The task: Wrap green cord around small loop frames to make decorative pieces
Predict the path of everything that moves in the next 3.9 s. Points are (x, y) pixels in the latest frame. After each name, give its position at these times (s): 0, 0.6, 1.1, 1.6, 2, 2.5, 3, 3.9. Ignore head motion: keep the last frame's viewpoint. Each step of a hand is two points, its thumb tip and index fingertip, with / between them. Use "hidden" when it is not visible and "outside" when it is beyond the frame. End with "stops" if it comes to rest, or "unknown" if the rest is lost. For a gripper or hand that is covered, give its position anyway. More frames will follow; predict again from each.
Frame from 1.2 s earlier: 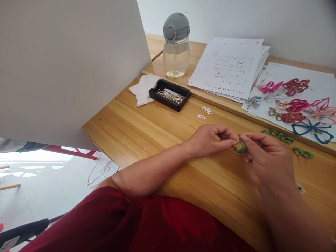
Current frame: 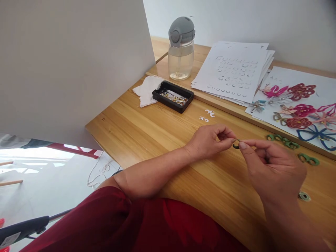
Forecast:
green cord-wrapped crescent loop: (236, 145) (241, 152) (239, 148) (239, 150) (240, 152) (242, 152) (237, 141) (247, 151)
left hand: (234, 141)/(233, 141) (239, 146)/(237, 147) (238, 143)/(234, 144) (237, 144)/(235, 146) (237, 146)/(236, 148) (240, 147)/(238, 148) (236, 137)/(232, 136) (255, 157)/(245, 155)
right hand: (242, 142)/(243, 140) (242, 140)/(245, 140) (244, 142)/(248, 142) (243, 141)/(245, 142) (241, 141)/(243, 142) (241, 141)/(245, 143) (224, 147)/(228, 153) (249, 142)/(250, 145)

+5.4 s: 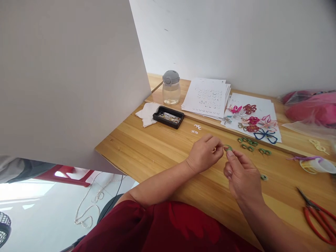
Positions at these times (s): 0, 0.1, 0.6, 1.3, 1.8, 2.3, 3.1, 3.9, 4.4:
green cord-wrapped crescent loop: (228, 148) (232, 149) (236, 152) (228, 151) (228, 150) (222, 146) (230, 157) (228, 158) (226, 155)
left hand: (222, 147)/(220, 149) (225, 148)/(223, 149) (236, 152)/(227, 151) (225, 148)/(222, 149) (226, 148)/(220, 149) (221, 144)/(215, 145) (224, 152)/(223, 154) (224, 152)/(225, 156) (223, 149)/(224, 153)
right hand: (227, 150)/(227, 150) (230, 151)/(231, 151) (235, 155)/(236, 152) (225, 155)/(226, 153) (226, 155)/(227, 153) (216, 156)/(217, 159) (225, 145)/(227, 146) (228, 150)/(230, 154) (218, 152)/(222, 157)

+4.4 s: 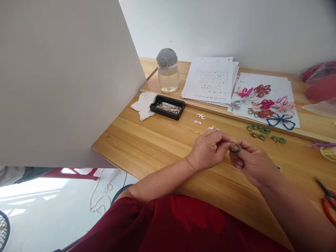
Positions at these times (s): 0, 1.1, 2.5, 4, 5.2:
left hand: (233, 142)/(233, 145) (235, 144)/(235, 147) (242, 145)/(231, 145) (234, 145)/(229, 146) (233, 142)/(228, 144)
right hand: (227, 145)/(231, 150) (243, 139)/(242, 139) (230, 144)/(234, 147) (242, 147)/(243, 148) (246, 147)/(246, 146)

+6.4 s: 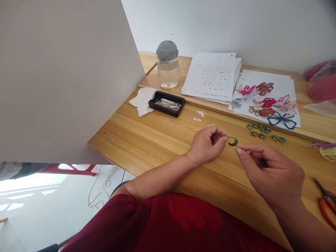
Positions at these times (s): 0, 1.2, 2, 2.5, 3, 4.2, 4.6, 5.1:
green cord-wrapped crescent loop: (233, 141) (229, 139) (236, 148) (240, 155) (237, 151) (235, 150) (235, 150) (234, 141)
left hand: (230, 137)/(226, 139) (223, 137)/(222, 136) (235, 142)/(230, 144) (246, 150)/(234, 151) (243, 147)/(231, 148) (239, 150)/(229, 149) (239, 151)/(228, 149) (235, 142)/(227, 143)
right hand: (239, 149)/(238, 148) (220, 150)/(221, 151) (232, 146)/(233, 149) (233, 145)/(232, 144) (233, 143)/(231, 143) (235, 146)/(232, 147) (235, 145)/(232, 146) (232, 146)/(236, 143)

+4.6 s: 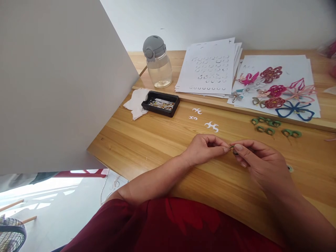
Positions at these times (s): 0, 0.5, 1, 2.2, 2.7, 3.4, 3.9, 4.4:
green cord-wrapped crescent loop: (235, 150) (232, 140) (234, 142) (234, 143) (232, 139) stops
left hand: (237, 152)/(227, 149) (232, 142)/(225, 143) (235, 144)/(226, 145) (238, 147)/(228, 146) (232, 142)/(224, 142) stops
right hand: (234, 145)/(232, 145) (231, 145)/(235, 142) (232, 145)/(234, 146) (231, 147)/(233, 152) (229, 147)/(233, 146) (227, 150)/(230, 151) (227, 148)/(229, 145) (230, 147)/(228, 149)

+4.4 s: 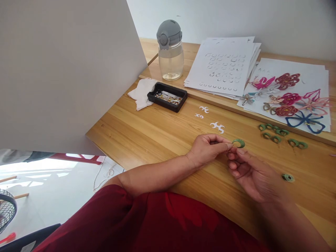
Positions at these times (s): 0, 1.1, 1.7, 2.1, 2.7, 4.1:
right hand: (237, 149)/(233, 152) (230, 154)/(229, 153) (228, 155)/(230, 154) (228, 152)/(232, 149) (235, 150)/(233, 151) (237, 150)/(236, 153)

